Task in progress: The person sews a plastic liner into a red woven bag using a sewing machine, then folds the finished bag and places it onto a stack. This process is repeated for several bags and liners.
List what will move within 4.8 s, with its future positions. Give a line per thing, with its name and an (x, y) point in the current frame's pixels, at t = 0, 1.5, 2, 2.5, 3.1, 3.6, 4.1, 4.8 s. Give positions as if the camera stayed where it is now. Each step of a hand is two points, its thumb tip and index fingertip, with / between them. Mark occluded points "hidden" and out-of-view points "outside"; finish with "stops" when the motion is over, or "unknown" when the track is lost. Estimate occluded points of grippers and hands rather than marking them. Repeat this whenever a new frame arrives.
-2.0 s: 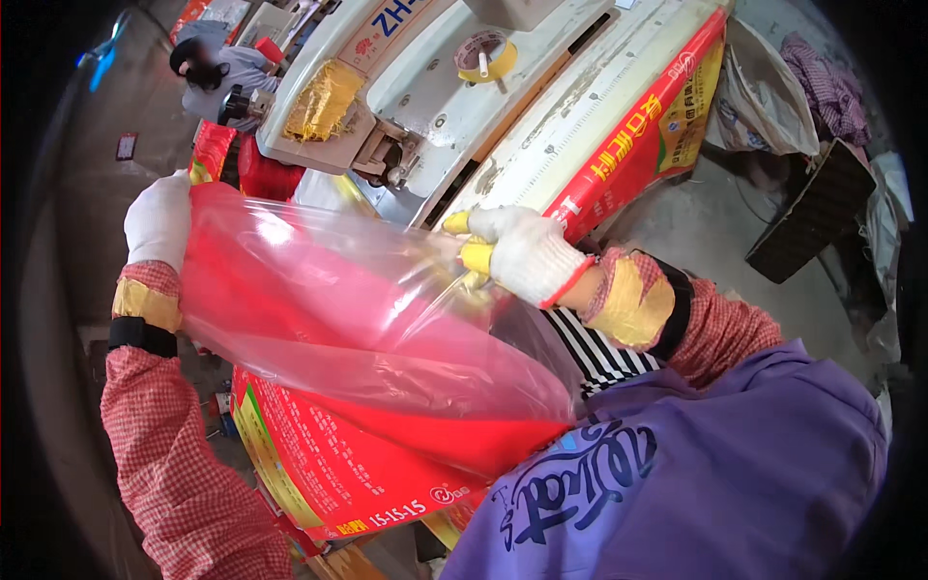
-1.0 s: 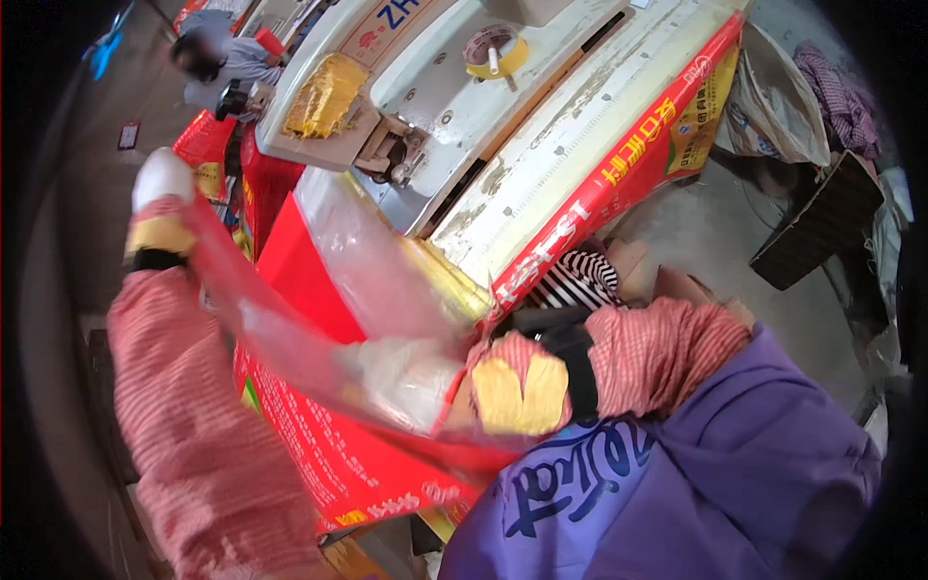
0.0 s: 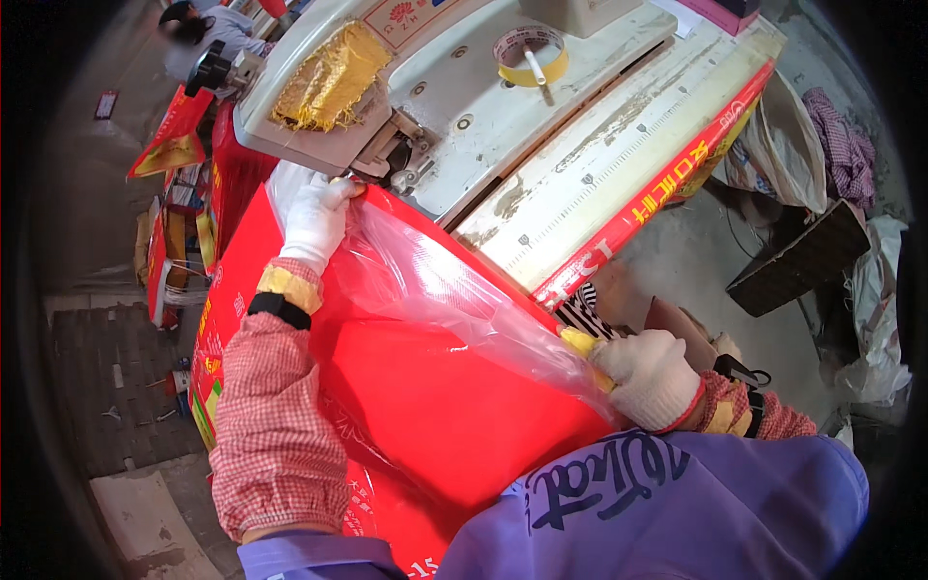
red woven bag with clear plastic liner: (428, 370) (335, 271) (311, 323) (355, 330) (300, 250) (272, 269) (276, 298) (318, 294)
left hand: (345, 197)/(351, 184) (426, 433)/(416, 355) outside/(339, 567) (547, 523)/(524, 514) (492, 472)/(447, 440) (467, 415)/(447, 416) (426, 502)/(410, 490) (551, 468)/(549, 458)
right hand: (594, 378)/(596, 362) (430, 224)/(420, 215) (419, 240)/(413, 228) (509, 361)/(485, 339) (449, 251)/(460, 242) (389, 281)/(389, 273) (459, 270)/(431, 279) (446, 211)/(454, 222)

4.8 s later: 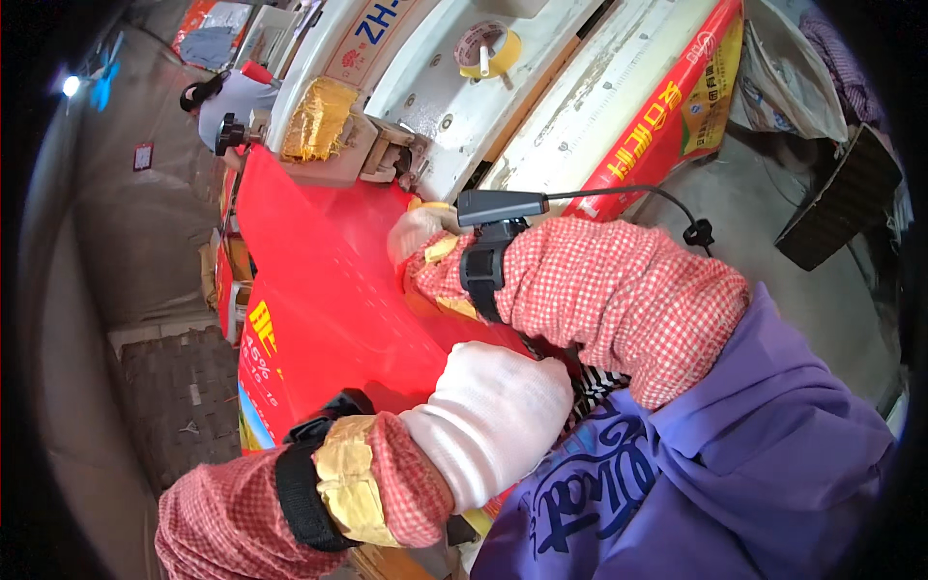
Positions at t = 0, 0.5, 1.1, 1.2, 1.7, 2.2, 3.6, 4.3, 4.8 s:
red woven bag with clear plastic liner: (334, 304) (320, 343) (258, 300) (247, 302) (216, 375) (342, 442) (502, 507) (504, 501) (452, 499)
red woven bag with clear plastic liner: (441, 408) (441, 408) (441, 408) (441, 408) (441, 408) (441, 408) (441, 408) (441, 408) (355, 374)
left hand: (512, 423)/(510, 413) (320, 363)/(309, 356) (424, 273)/(421, 274) (413, 263)/(413, 266) (306, 459)/(305, 457) (333, 517)/(334, 499) (630, 534)/(638, 537) (531, 531)/(508, 536) (410, 373)/(402, 366)
right hand: (447, 214)/(455, 222) (507, 213)/(519, 218) (408, 242)/(396, 230) (406, 250)/(394, 238) (373, 277)/(366, 267) (453, 546)/(478, 542) (481, 407)/(499, 403) (490, 437)/(488, 435) (412, 318)/(407, 309)

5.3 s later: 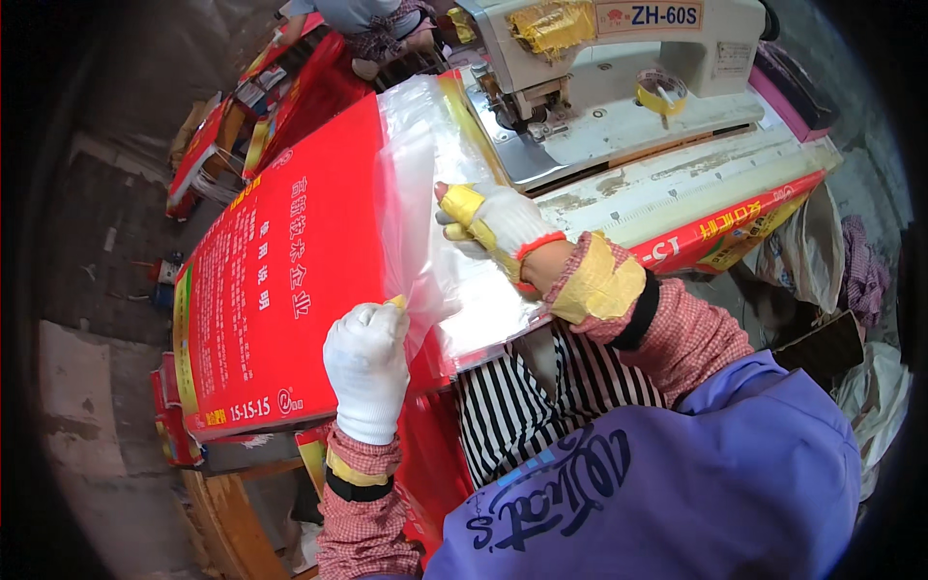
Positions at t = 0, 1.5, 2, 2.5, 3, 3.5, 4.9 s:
red woven bag with clear plastic liner: (312, 268) (316, 319) (346, 394) (332, 383) (326, 301) (352, 317) (433, 336)
left hand: (400, 318)/(397, 315) (436, 528)/(441, 526) (353, 168)/(357, 154) (331, 106)/(328, 107) outside outside (475, 148)/(486, 144)
right hand: (439, 198)/(449, 209) (401, 143)/(392, 150) (323, 310)/(329, 245) (371, 378)/(364, 372) (511, 335)/(506, 333) (547, 289)/(539, 230) (646, 386)/(640, 370)

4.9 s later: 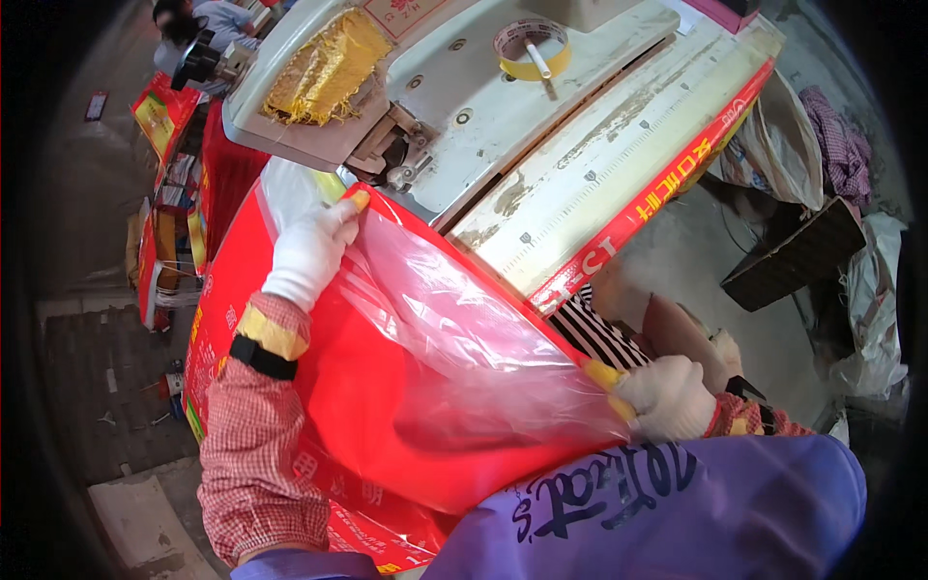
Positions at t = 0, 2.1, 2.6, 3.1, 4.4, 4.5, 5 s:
red woven bag with clear plastic liner: (413, 384) (315, 346) (330, 357) (307, 337) (223, 273) (224, 289) (291, 504)
left hand: (350, 218)/(361, 205) (542, 499)/(531, 493) (497, 528)/(478, 534) (555, 481)/(554, 463) (257, 430)/(258, 429) (193, 500)/(184, 496) (298, 531)/(283, 523)
right hand: (617, 409)/(608, 388) (498, 296)/(490, 322) (499, 189)/(507, 206) (421, 252)/(417, 274) (354, 296)/(328, 256) (327, 334)/(328, 312) (344, 556)/(302, 559)

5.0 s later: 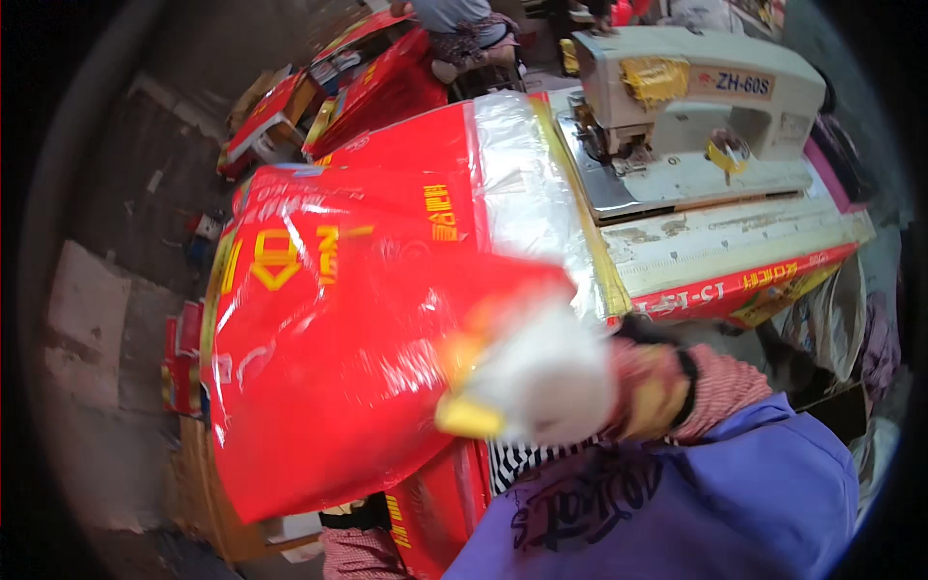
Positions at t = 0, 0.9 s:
red woven bag with clear plastic liner: (348, 333) (441, 275)
left hand: (286, 381)/(277, 363) (332, 405)/(341, 400)
right hand: (452, 383)/(425, 347) (683, 241)/(655, 239)

